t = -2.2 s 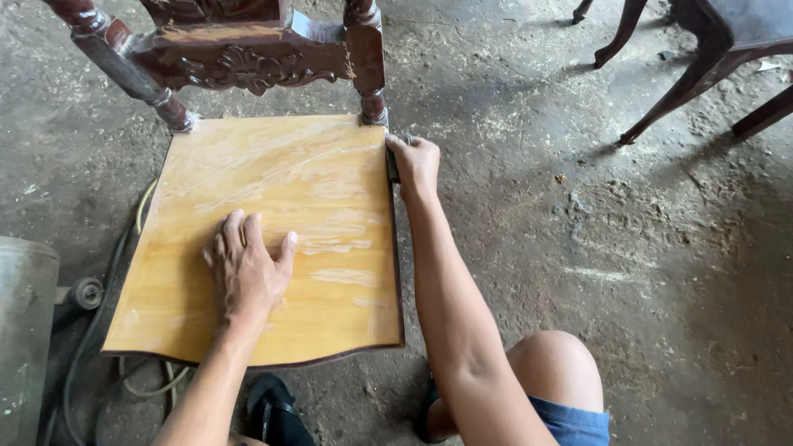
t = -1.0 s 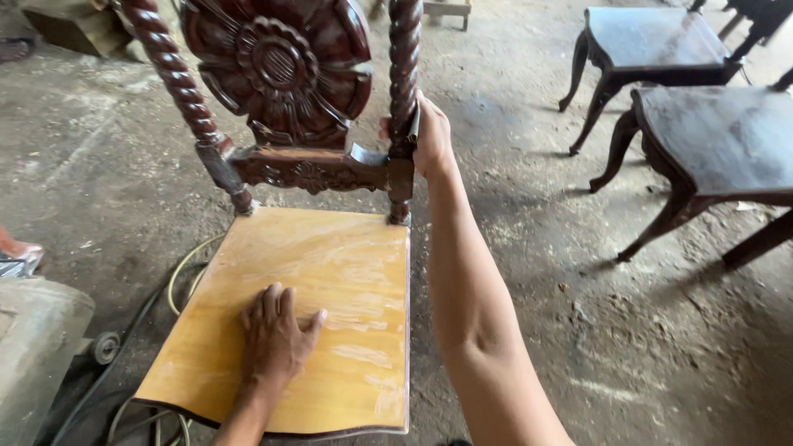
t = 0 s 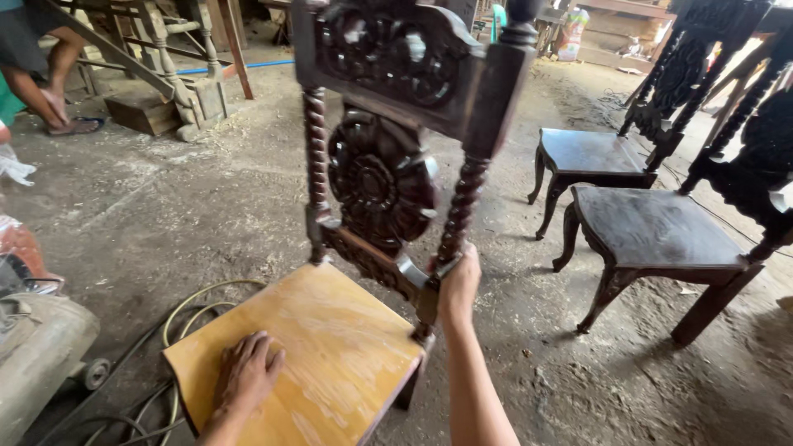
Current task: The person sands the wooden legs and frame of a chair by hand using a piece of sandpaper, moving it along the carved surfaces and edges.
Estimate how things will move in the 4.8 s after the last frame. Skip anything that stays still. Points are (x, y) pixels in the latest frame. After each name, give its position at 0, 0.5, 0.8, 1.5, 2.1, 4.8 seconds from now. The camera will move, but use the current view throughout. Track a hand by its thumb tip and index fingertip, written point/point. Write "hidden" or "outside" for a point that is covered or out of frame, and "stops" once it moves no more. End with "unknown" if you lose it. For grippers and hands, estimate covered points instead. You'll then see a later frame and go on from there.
carved wooden chair with yellow seat: (341, 322) (346, 347) (351, 333) (349, 331) (345, 318) hidden
folded piece of sandpaper: (444, 269) (460, 327) (453, 320) (448, 305) (444, 323) outside
left hand: (281, 355)/(268, 339) (281, 357)/(265, 341) (311, 428)/(301, 393) (316, 427)/(312, 412) (294, 435)/(305, 385) unknown
right hand: (468, 248)/(446, 251) (489, 305)/(465, 302) (492, 304)/(472, 298) (488, 294)/(469, 291) (457, 311)/(458, 313) outside

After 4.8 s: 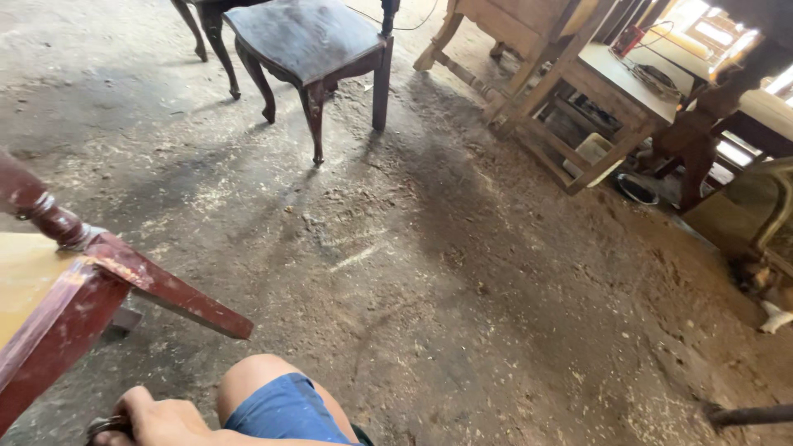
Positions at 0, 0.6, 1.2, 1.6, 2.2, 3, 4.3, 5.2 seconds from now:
folded piece of sandpaper: (107, 429) (93, 428) (97, 344) outside (69, 289) (63, 284) (51, 280) (82, 268)
right hand: (107, 439)/(133, 419) (91, 439)/(107, 418) (86, 337)/(96, 346) outside/(18, 366) (46, 283)/(65, 304) (37, 288)/(60, 307) (52, 300)/(63, 265) (86, 284)/(83, 258)

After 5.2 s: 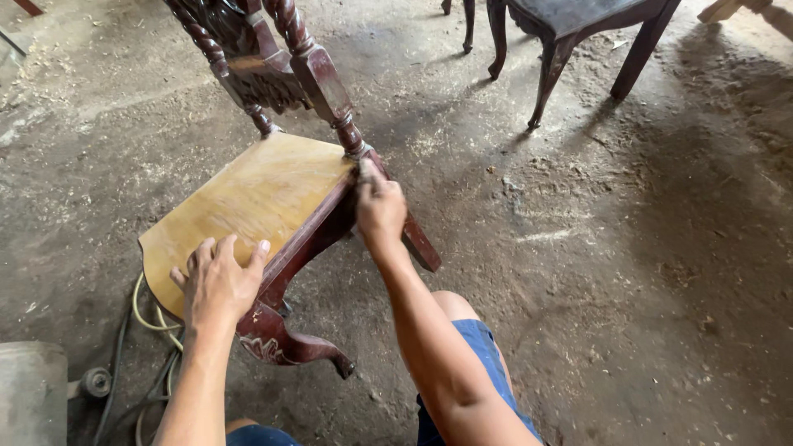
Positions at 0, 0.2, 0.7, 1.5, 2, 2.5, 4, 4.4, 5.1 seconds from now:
folded piece of sandpaper: (367, 172) (350, 182) (336, 187) (351, 187) (364, 194) (365, 191) (352, 182) (350, 187) (310, 225)
left hand: (264, 247)/(230, 235) (262, 246)/(228, 233) (264, 248)/(229, 236) (262, 249)/(228, 237) (264, 252)/(230, 238) (264, 254)/(228, 239) (260, 247)/(226, 236) (259, 246)/(223, 234) (245, 236)/(220, 233)
right hand: (367, 185)/(369, 165) (351, 198)/(354, 171) (352, 194)/(345, 174) (368, 195)/(350, 169) (376, 202)/(359, 176) (375, 204)/(365, 176) (371, 201)/(365, 167) (357, 198)/(363, 165) (326, 243)/(327, 206)

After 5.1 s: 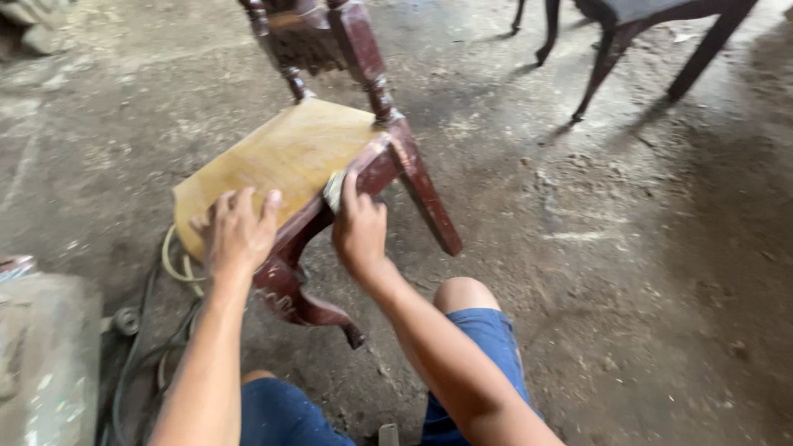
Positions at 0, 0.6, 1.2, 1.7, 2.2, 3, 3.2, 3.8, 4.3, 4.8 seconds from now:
carved wooden chair with yellow seat: (310, 146) (292, 154) (290, 157) (291, 159) (286, 161) (283, 160) (282, 155) (284, 160) (278, 160) (285, 159)
folded piece of sandpaper: (335, 191) (262, 306) (264, 269) (273, 295) (259, 277) (273, 290) (268, 265) (266, 274) (268, 293) (255, 284)
left hand: (271, 194)/(247, 190) (264, 201)/(247, 219) (255, 191)/(228, 188) (256, 192)/(229, 197) (254, 193)/(227, 199) (251, 188)/(223, 193) (252, 189)/(224, 193) (253, 194)/(227, 198) (241, 186)/(220, 194) (244, 186)/(216, 195)
right hand: (349, 211)/(353, 173) (286, 312)/(262, 283) (285, 286)/(265, 255) (288, 299)/(266, 273) (281, 294)/(260, 263) (289, 293)/(268, 266) (291, 282)/(269, 252) (288, 286)/(263, 260) (291, 300)/(263, 272) (271, 291)/(246, 267)

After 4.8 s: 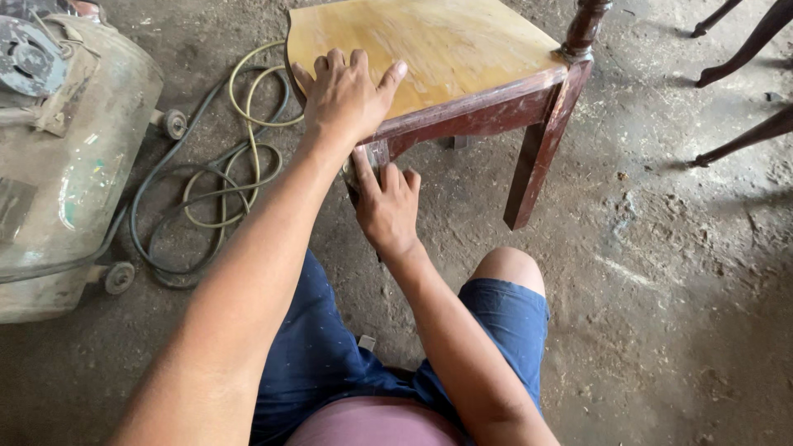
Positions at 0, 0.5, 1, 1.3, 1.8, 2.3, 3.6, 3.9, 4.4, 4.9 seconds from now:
carved wooden chair with yellow seat: (452, 59) (449, 63) (453, 60) (453, 61) (454, 62) (455, 74) (460, 60) (458, 59) (461, 61) (456, 80)
folded piece of sandpaper: (354, 170) (359, 174) (356, 157) (355, 161) (350, 165) (363, 174) (382, 160) (383, 155) (382, 154) (377, 163)
right hand: (362, 185)/(358, 149) (371, 192)/(360, 154) (384, 166)/(356, 143) (380, 179)/(358, 146) (355, 193)/(361, 151) (373, 186)/(374, 165) (374, 153)/(382, 165) (374, 150)/(384, 163) (372, 143)/(386, 153) (381, 174)/(386, 147)

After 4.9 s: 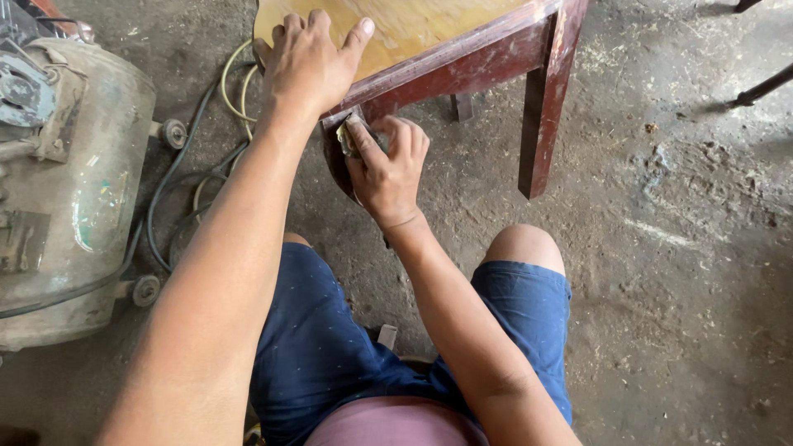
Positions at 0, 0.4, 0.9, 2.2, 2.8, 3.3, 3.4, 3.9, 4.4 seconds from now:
folded piece of sandpaper: (349, 136) (347, 137) (326, 136) (332, 146) (327, 144) (328, 142) (333, 149) (351, 180) (376, 189)
left hand: (366, 25)/(321, 25) (365, 19)/(318, 15) (366, 22)/(321, 21) (367, 25)/(322, 22) (368, 24)/(321, 25) (370, 27)/(324, 27) (369, 30)/(325, 31) (367, 36)/(320, 31) (368, 48)/(322, 44)
right hand: (357, 148)/(355, 118) (355, 156)/(347, 117) (340, 153)/(332, 118) (336, 159)/(334, 121) (341, 157)/(332, 120) (341, 161)/(328, 122) (357, 169)/(337, 130) (360, 181)/(357, 146) (382, 193)/(377, 164)

